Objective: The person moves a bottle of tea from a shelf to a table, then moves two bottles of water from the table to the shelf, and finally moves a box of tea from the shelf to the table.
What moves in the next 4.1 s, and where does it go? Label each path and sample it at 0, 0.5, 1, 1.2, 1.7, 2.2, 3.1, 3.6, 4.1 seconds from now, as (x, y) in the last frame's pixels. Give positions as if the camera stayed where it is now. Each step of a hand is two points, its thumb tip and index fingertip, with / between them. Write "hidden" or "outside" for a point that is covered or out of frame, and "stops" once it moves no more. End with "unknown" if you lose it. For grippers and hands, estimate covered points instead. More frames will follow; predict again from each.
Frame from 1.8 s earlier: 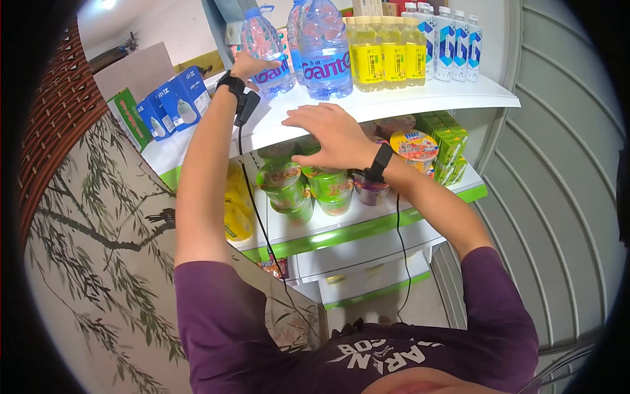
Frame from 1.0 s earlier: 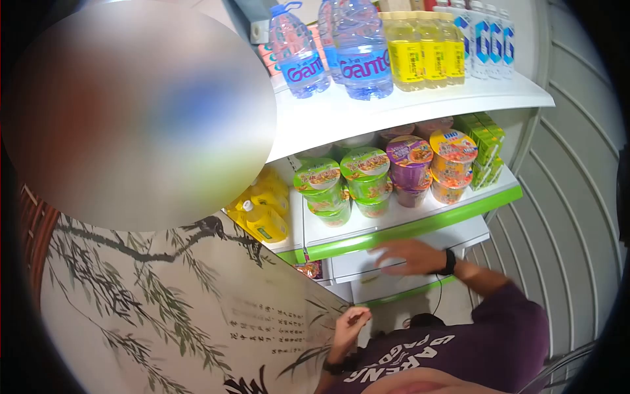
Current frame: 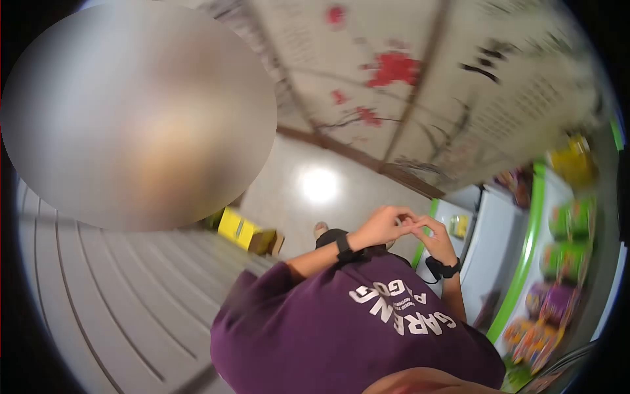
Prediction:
large Ganten water bottle: hidden hidden (144, 167) (144, 167) (144, 167) (142, 166) (163, 154) (195, 121) (231, 140)
left hand: (414, 227)/(415, 219) (237, 203)/(239, 197) (209, 181)/(211, 178) (190, 163)/(191, 160) (162, 160)/(158, 160) (144, 162)/(134, 169) (166, 154)/(157, 150) (189, 132)/(199, 105) (212, 156)/(235, 117)
right hand: (412, 231)/(413, 228) (240, 201)/(242, 205) (211, 179)/(216, 183) (193, 153)/(197, 155) (175, 153)/(178, 153) (163, 149)/(165, 147) (170, 146)/(173, 143) (193, 141)/(202, 112) (225, 156)/(252, 138)

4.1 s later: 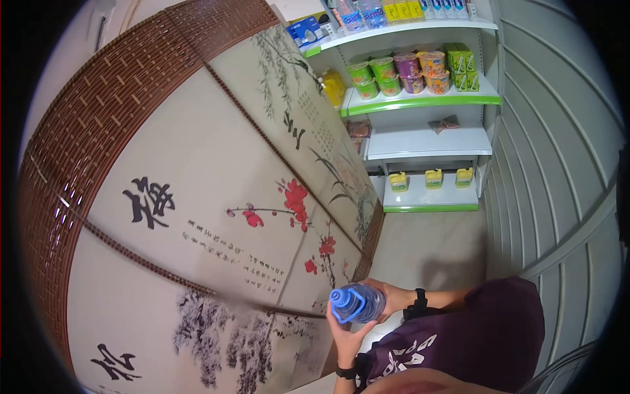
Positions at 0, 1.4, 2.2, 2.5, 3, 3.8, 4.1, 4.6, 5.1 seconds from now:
large Ganten water bottle: (357, 303) (370, 162) (353, 42) (346, 14) (350, 11) (360, 9) hidden hidden hidden
left hand: (376, 322)/(333, 300) (373, 184)/(370, 171) (364, 68)/(344, 56) (354, 33)/(329, 23) (354, 22)/(336, 14) (415, 83)/(414, 83) (443, 165)/(446, 165) (454, 256)/(460, 259) (442, 343)/(445, 347)
right hand: (373, 324)/(355, 289) (367, 179)/(375, 156) (362, 57)/(363, 28) (352, 32)/(360, 12) (357, 35)/(360, 16) (415, 148)/(419, 139) (424, 173)/(435, 170) (437, 261)/(453, 261) (433, 354)/(440, 356)

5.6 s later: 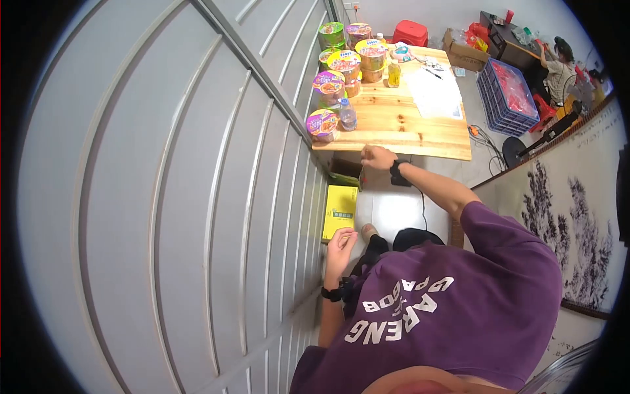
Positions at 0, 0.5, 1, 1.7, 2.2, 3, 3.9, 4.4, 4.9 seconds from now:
small water bottle: (346, 116) (346, 115) (336, 136) (338, 130) (345, 109) (360, 45) (388, 71) (378, 192) (392, 185)
small blue bottle cap: (345, 102) (339, 111) (331, 124) (355, 119) (372, 107) (519, 126) (490, 133) (395, 180) (400, 179)
left hand: (355, 236)/(353, 230) (344, 205)/(341, 201) (354, 130)/(326, 117) (357, 136)/(336, 93) (363, 114)/(346, 66) (394, 44)/(405, 10) (401, 64)/(385, 10) (382, 204)/(381, 181) (391, 199)/(400, 182)
right hand: (362, 163)/(364, 155) (346, 110)/(338, 96) (334, 114)/(339, 104) (376, 95)/(355, 77) (400, 67)/(386, 63) (542, 51)/(552, 34) (454, 35)/(445, 20) (405, 169)/(393, 169) (411, 169)/(404, 163)

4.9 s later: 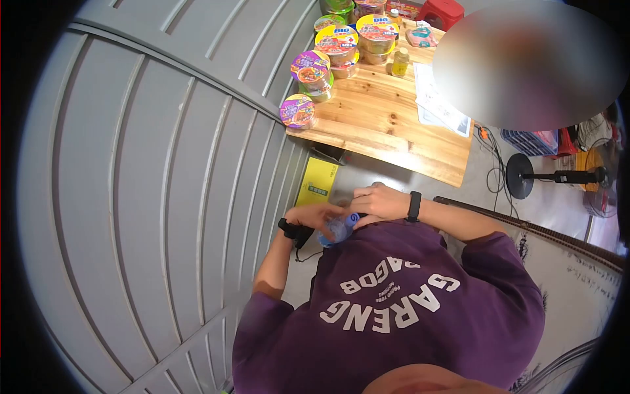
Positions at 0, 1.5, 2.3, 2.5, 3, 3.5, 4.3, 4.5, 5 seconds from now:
small water bottle: (338, 229) (333, 112) stops
small blue bottle cap: (353, 218) hidden hidden hidden hidden hidden hidden hidden (329, 104)
green tea carton: hidden outside outside outside outside outside outside outside (227, 375)
left hand: (333, 241)/(351, 221) (306, 335)/(303, 331) (322, 380)/(320, 378) (301, 387)/(300, 385) outside outside outside outside (233, 377)/(221, 371)
right hand: (358, 226)/(354, 214) (319, 276)/(311, 275) (308, 369)/(307, 370) (292, 377)/(292, 377) (279, 388)/(276, 389) outside outside outside (233, 380)/(226, 372)

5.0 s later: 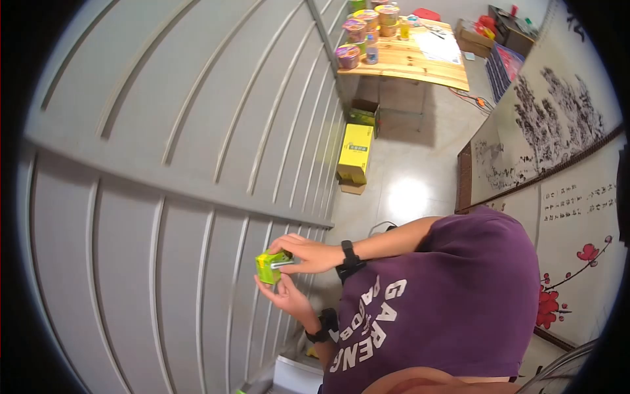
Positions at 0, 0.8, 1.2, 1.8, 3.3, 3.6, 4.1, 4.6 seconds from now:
green tea carton: (272, 267) (373, 150) (371, 93) (397, 58) (390, 40) stops
left hand: (282, 275)/(258, 273) (370, 159)/(366, 145) (369, 98)/(368, 86) (394, 61)/(389, 53) (382, 59)/(382, 60) (370, 84)/(368, 87) (399, 165)/(395, 168) (386, 245)/(383, 246)
right hand: (284, 270)/(273, 253) (383, 153)/(377, 137) (379, 93)/(375, 81) (401, 56)/(402, 50) (380, 47)/(380, 48) (370, 77)/(369, 76) (398, 158)/(394, 161) (382, 238)/(379, 242)

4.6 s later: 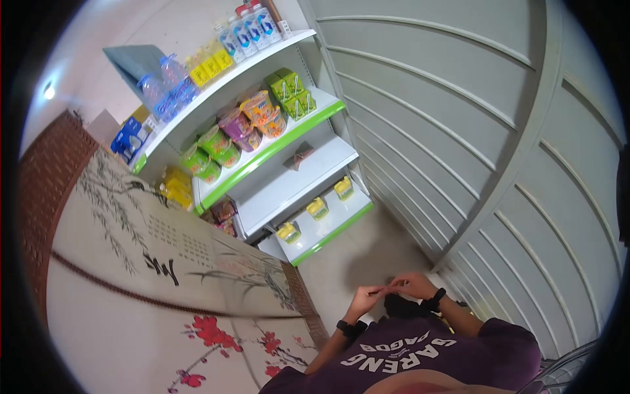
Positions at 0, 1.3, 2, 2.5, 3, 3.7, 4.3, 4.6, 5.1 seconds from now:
green tea carton: (293, 84) (293, 84) (296, 83) (319, 132) (394, 210) (438, 317) (472, 373) (485, 392) outside
left hand: (386, 290)/(387, 287) (315, 162)/(314, 155) (302, 150)/(303, 147) (311, 139)/(305, 128) (386, 206)/(397, 198) (432, 312)/(448, 310) (473, 367)/(484, 372) (486, 391)/(497, 393) outside
right hand: (394, 290)/(393, 286) (310, 130)/(305, 120) (293, 84)/(290, 73) (317, 129)/(315, 119) (387, 209)/(399, 200) (430, 323)/(448, 329) (467, 380)/(476, 388) outside outside

